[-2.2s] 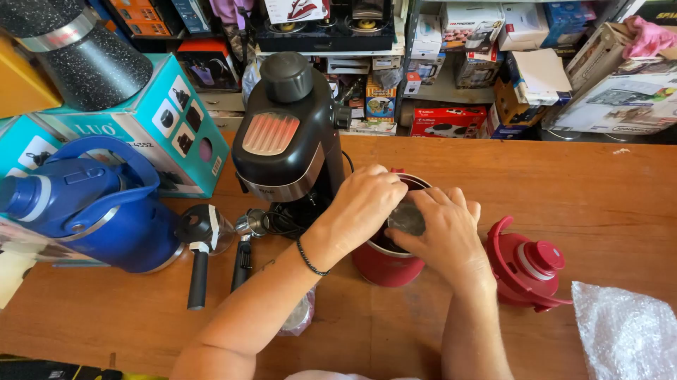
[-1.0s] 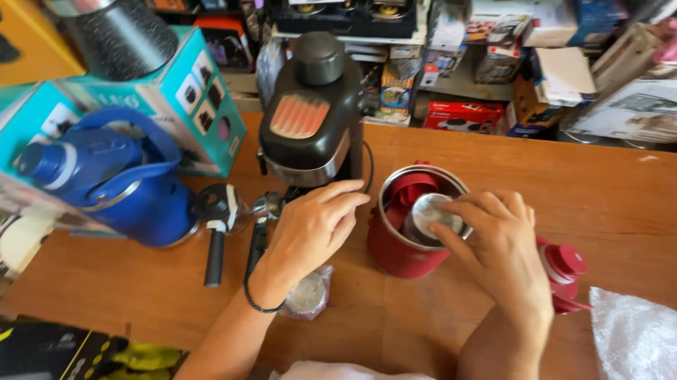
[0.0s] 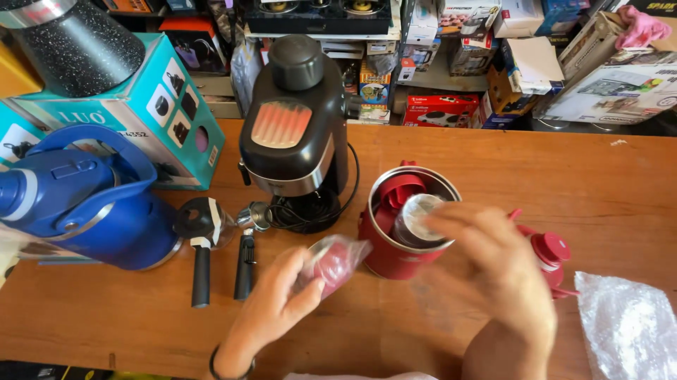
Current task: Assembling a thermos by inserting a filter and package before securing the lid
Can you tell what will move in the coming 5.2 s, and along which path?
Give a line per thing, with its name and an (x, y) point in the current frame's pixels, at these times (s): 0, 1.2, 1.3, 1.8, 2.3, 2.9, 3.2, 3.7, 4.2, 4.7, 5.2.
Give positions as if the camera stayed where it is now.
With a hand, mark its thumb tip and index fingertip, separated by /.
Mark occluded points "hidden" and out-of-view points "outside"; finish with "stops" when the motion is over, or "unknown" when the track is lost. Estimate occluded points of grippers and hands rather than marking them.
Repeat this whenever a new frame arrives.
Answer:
red steel cup in plastic wrap: (331, 265) (441, 210) (483, 204) (499, 214) (541, 208) (413, 214) (405, 216) (400, 216) stops
left hand: (324, 282)/(318, 278) (393, 238)/(387, 222) (395, 241)/(389, 224) (409, 256)/(396, 246) (408, 254)/(400, 245) (391, 250)/(379, 226) (390, 246)/(381, 224) (386, 242)/(378, 233) (388, 242)/(381, 238) stops
right hand: (426, 267)/(427, 222) (429, 237)/(457, 179) (459, 226)/(508, 174) (460, 238)/(530, 184) (485, 228)/(587, 183) (406, 248)/(412, 183) (405, 244)/(410, 189) (401, 239)/(400, 192) (392, 239)/(388, 194) (390, 245)/(388, 197) (406, 245)/(401, 201)

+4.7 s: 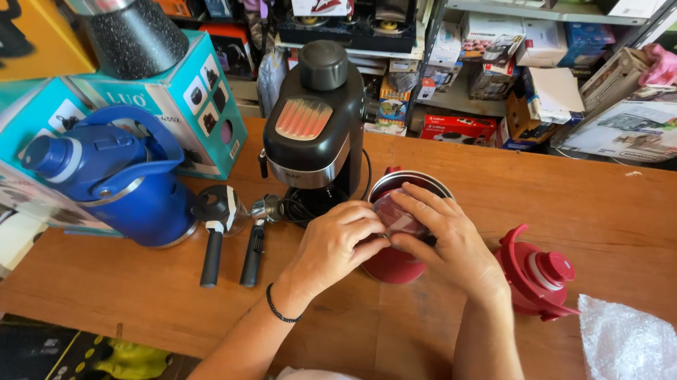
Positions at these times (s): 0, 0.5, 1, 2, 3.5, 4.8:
red steel cup in plastic wrap: (425, 222) (425, 222) (425, 222) (425, 222) (435, 220) (442, 208)
red steel cup in plastic wrap: (398, 214) (401, 212) (386, 205) (405, 213) (420, 217) (410, 212)
left hand: (389, 239)/(385, 231) (391, 238)/(388, 232) (388, 237)/(381, 232) (420, 245)/(407, 186) (430, 251)/(420, 192) (418, 245)/(419, 199)
right hand: (392, 238)/(394, 192) (407, 239)/(406, 196) (396, 234)/(388, 208) (446, 208)/(449, 191) (438, 249)/(433, 208) (439, 239)/(437, 195)

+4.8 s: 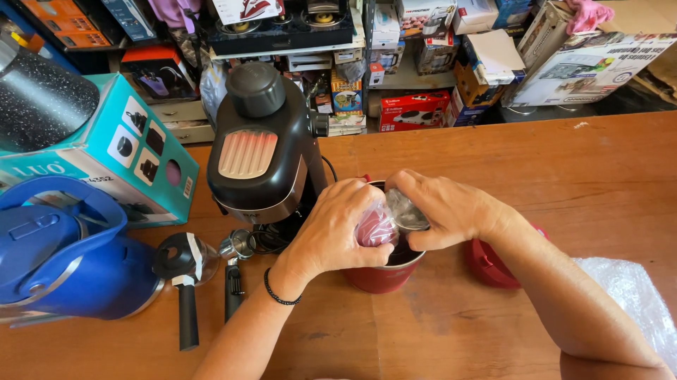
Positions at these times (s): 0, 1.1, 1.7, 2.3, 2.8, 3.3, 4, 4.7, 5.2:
red steel cup in plastic wrap: (407, 209) (432, 176) (455, 249) (464, 236) stops
red steel cup in plastic wrap: (374, 225) (349, 203) (312, 288) (319, 278) (281, 262) stops
steel filter cup: hidden (393, 238) (393, 238) (393, 238) (398, 242) (401, 260) (402, 267) (403, 272) (407, 263)
left hand: (391, 254)/(382, 206) (363, 226)/(341, 161) (323, 293)/(311, 261) (349, 292)/(324, 244) (363, 230)/(356, 207) (364, 230)/(363, 233) (368, 227)/(368, 228) (377, 256)/(373, 230) (387, 268)/(380, 221)
right hand: (411, 241)/(400, 196) (435, 200)/(446, 142) (437, 266)/(446, 224) (446, 254)/(453, 204) (435, 260)/(420, 262) (437, 268)/(437, 283) (438, 276)/(445, 288) (427, 282)/(421, 296) (430, 347)/(422, 300)

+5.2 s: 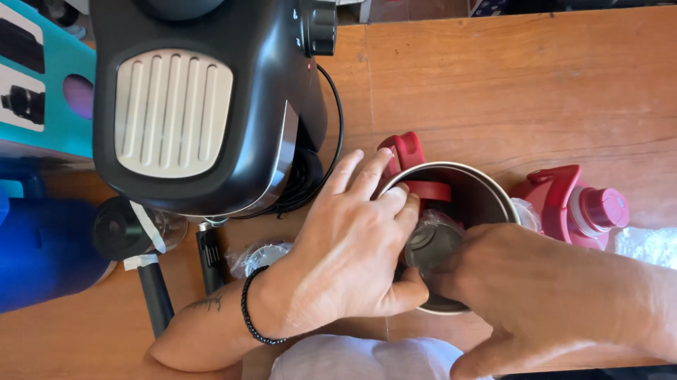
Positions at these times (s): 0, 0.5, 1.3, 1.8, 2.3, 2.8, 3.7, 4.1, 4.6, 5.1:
red steel cup in plastic wrap: (526, 215) (526, 215) (572, 219) (466, 252) (423, 242) (438, 268) (428, 281) (436, 269) (437, 304) (437, 304)
red steel cup in plastic wrap: (262, 260) (262, 260) (270, 278) (271, 279) (270, 277) (272, 275) (282, 261) (290, 261) (339, 325) (445, 289)
left hand: (414, 282)/(407, 205) (326, 299)/(314, 247) (282, 304)/(247, 260) (280, 300)/(249, 259) (275, 295)/(244, 256) (273, 292)/(243, 255) (285, 289)/(263, 239) (303, 283)/(286, 233) outside/(334, 236) (399, 333)/(392, 237)
right hand: (459, 378)/(450, 301) (518, 292)/(547, 208) (562, 260)/(623, 212) (450, 296)/(471, 216) (404, 284)/(407, 203) (417, 329)/(414, 264) (387, 307)/(409, 261) (391, 309)/(446, 278) outside (450, 343)/(484, 325)

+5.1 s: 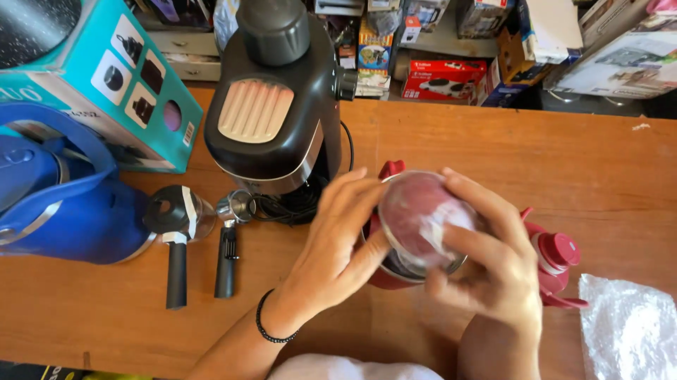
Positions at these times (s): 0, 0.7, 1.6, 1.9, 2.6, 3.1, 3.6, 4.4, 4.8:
red thermos lid with handle: (550, 262) (550, 262) (550, 262) (550, 262) (550, 262) (550, 262) (550, 262) (550, 262) (529, 272)
red steel cup in plastic wrap: (425, 216) (404, 217) (410, 215) (408, 213) (404, 207) (399, 208) (397, 209) (363, 233) (363, 233)
left hand: (394, 233)/(394, 188) (378, 245)/(385, 199) (409, 243)/(411, 220) (408, 243)/(408, 209) (400, 287)/(380, 214) (400, 280)/(383, 239) (398, 276)/(373, 251) (374, 288)/(347, 274) (357, 303)/(335, 273)
right hand: (429, 265)/(448, 236) (416, 243)/(387, 233) (434, 236)/(433, 230) (429, 229)/(432, 216) (408, 290)/(441, 195) (410, 274)/(433, 162) (427, 258)/(464, 217) (476, 298)/(524, 235) (513, 297)/(569, 281)

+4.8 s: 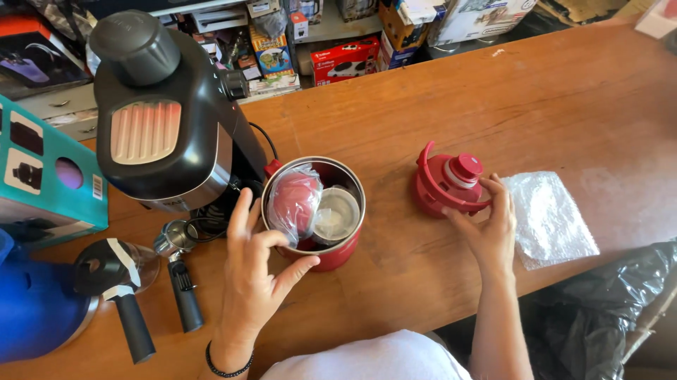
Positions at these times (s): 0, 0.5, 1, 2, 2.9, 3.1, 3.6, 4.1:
red thermos lid with handle: (450, 185) (448, 209) (466, 200) (295, 204) (304, 200) (305, 208) (304, 213) (325, 199)
left hand: (314, 261)/(285, 243) (290, 275)/(263, 253) (316, 278)/(263, 222) (317, 262)/(248, 180) (311, 259)/(256, 167) (311, 270)/(268, 158) (307, 276)/(278, 163) (302, 285)/(274, 165)
right hand: (447, 211)/(482, 181) (479, 195)/(473, 188) (590, 170)/(541, 201) (340, 142)/(315, 148) (341, 148)/(366, 169) (339, 154)/(352, 175) (356, 146)/(345, 171) (346, 158)/(339, 139)

